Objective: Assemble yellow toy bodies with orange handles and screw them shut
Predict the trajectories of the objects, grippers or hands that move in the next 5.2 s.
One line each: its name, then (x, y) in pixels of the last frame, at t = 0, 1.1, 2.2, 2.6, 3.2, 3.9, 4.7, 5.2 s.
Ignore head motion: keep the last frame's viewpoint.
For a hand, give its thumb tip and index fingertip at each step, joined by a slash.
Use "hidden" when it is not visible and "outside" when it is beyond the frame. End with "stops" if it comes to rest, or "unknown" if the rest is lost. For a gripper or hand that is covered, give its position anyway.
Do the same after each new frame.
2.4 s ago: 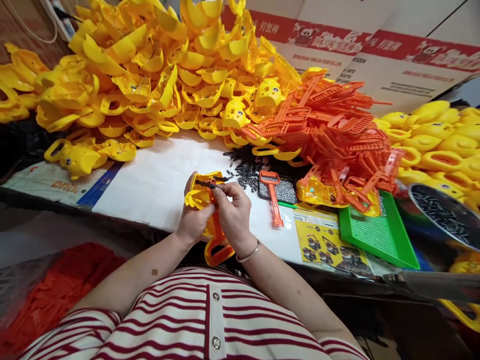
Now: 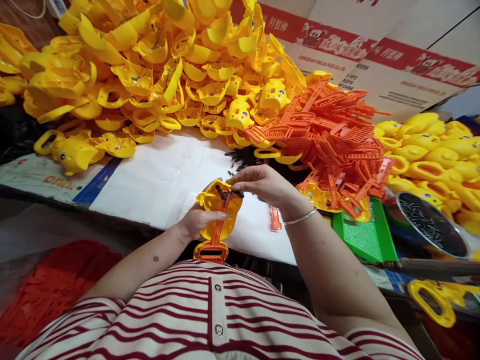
yellow toy shell half with orange handle: (217, 218) (195, 198) (188, 194) (188, 190) (202, 215) (212, 207) (218, 196) (222, 197)
yellow toy shell half with face: (239, 115) (239, 115) (290, 76) (282, 105) (265, 163) (259, 193) (241, 196) (239, 197)
small black plastic piece: (235, 193) (196, 164) (181, 161) (189, 165) (204, 173) (215, 164) hidden hidden
left hand: (230, 214)/(225, 183) (201, 183)/(202, 176) (189, 179)/(191, 174) (190, 187)/(191, 172) (202, 199)/(211, 193) (204, 191)/(210, 175) (228, 184)/(213, 167) (232, 185)/(210, 163)
right hand: (228, 187)/(227, 184) (209, 164)/(208, 149) (309, 53)/(299, 44) unknown

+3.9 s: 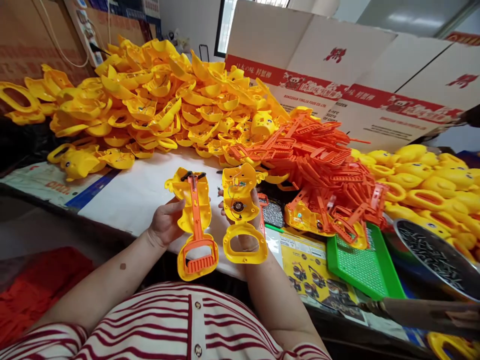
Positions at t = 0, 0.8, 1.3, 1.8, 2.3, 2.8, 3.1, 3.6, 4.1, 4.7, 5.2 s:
yellow toy shell half with orange handle: (194, 218) (201, 207) (205, 208) (208, 207) (203, 203) (165, 200) (149, 199) (151, 194) (152, 200) stops
yellow toy shell half with face: (241, 207) (221, 207) (221, 208) (220, 201) (218, 197) (175, 199) (159, 203) (162, 199) (164, 205) stops
left hand: (187, 200)/(196, 187) (209, 195)/(200, 180) (214, 196)/(198, 177) (219, 196)/(199, 176) (203, 183)/(202, 171) (156, 201)/(181, 190) (131, 204)/(168, 193) (134, 196)/(175, 191) (139, 213)/(177, 195) (142, 212)/(178, 195) (144, 210)/(177, 196)
right hand: (254, 185)/(228, 183) (225, 198)/(222, 193) (219, 201)/(219, 193) (214, 203)/(215, 192) (207, 212)/(225, 180) (178, 227)/(205, 181) (169, 228)/(183, 179) (170, 223)/(189, 176) (171, 230)/(190, 182) (179, 227)/(190, 179) (178, 227)/(192, 178)

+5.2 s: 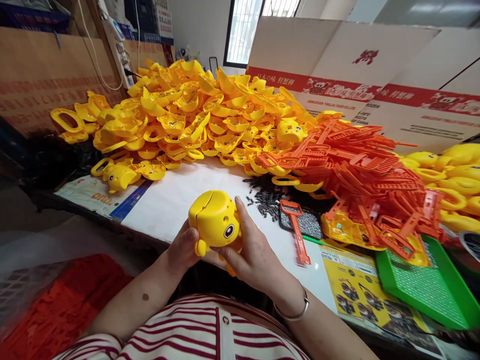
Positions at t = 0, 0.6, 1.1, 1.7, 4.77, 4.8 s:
yellow toy shell half with orange handle: (198, 214) (209, 217) (214, 207) (217, 210) (307, 221) (308, 219)
yellow toy shell half with face: (221, 222) (230, 222) (230, 213) (232, 215) (321, 240) (321, 238)
left hand: (194, 226)/(218, 210) (210, 232)/(227, 206) (238, 226)/(215, 193) (239, 226)/(220, 196) (304, 278)/(286, 248) (301, 278)/(283, 246)
right hand: (220, 242)/(237, 193) (221, 242)/(244, 196) (230, 230)/(246, 202) (230, 229)/(245, 204) (370, 254)/(295, 202) (372, 252)/(301, 201)

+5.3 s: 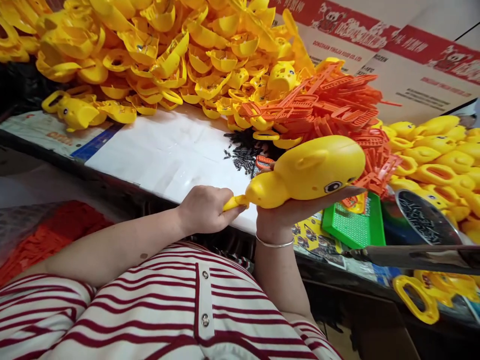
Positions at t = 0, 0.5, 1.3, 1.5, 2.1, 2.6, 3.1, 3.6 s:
yellow toy shell half with orange handle: (296, 162) (258, 154) (178, 108) (171, 106) (151, 144) (169, 123) (201, 171) (225, 188)
yellow toy shell half with face: (304, 178) (262, 173) (166, 131) (160, 128) (143, 163) (163, 135) (204, 166) (228, 184)
left hand: (245, 208)/(225, 209) (240, 209)/(236, 196) (182, 179)/(197, 129) (170, 145)/(187, 113) (167, 194)/(175, 141) (173, 155)/(182, 130) (185, 151)/(178, 140) (222, 184)/(211, 154)

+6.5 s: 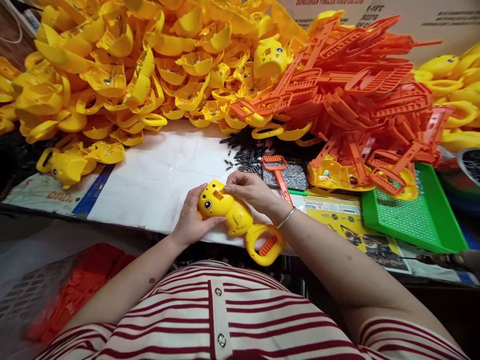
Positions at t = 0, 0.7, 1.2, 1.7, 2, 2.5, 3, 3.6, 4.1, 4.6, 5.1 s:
small screw: hidden hidden (265, 164) (283, 161) (212, 190) hidden hidden hidden hidden hidden hidden
right hand: (220, 188)/(230, 188) (291, 173)/(287, 175) (267, 164)/(266, 165) (281, 159)/(285, 163) (211, 187)/(221, 186) (200, 194)/(209, 189) (201, 183)/(215, 185) (204, 187)/(214, 188) (205, 192)/(210, 190) (287, 169)/(285, 173) (292, 166)/(289, 162)

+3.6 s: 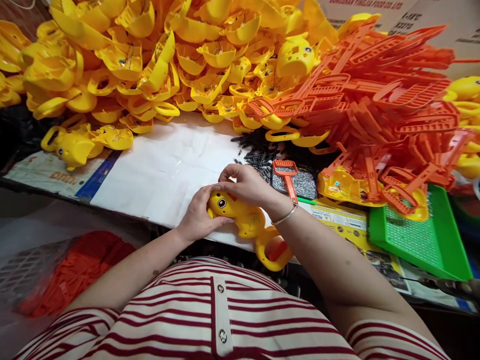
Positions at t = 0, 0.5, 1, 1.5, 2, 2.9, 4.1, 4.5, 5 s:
yellow toy shell half with orange handle: (241, 220) (241, 221) (238, 213) (238, 212) (240, 211) (225, 208) (236, 208) stops
yellow toy shell half with face: (242, 214) (243, 215) (239, 207) (240, 206) (241, 205) (224, 197) (237, 202) stops
small screw: hidden hidden hidden (299, 171) (269, 176) (226, 191) hidden hidden hidden
small screw: hidden hidden hidden hidden hidden hidden hidden (305, 175) (244, 219)
left hand: (232, 217)/(220, 187) (232, 217)/(220, 187) (228, 214)/(213, 183) (230, 214)/(213, 181) (231, 213)/(218, 182) (231, 213)/(216, 182) (225, 210)/(209, 178) stops
right hand: (212, 184)/(222, 187) (213, 189)/(218, 187) (297, 174)/(293, 178) (302, 172)/(299, 168) (271, 176)/(270, 175) (230, 205)/(229, 208) (298, 177)/(303, 185) (302, 176)/(301, 178) (243, 220)/(239, 222)

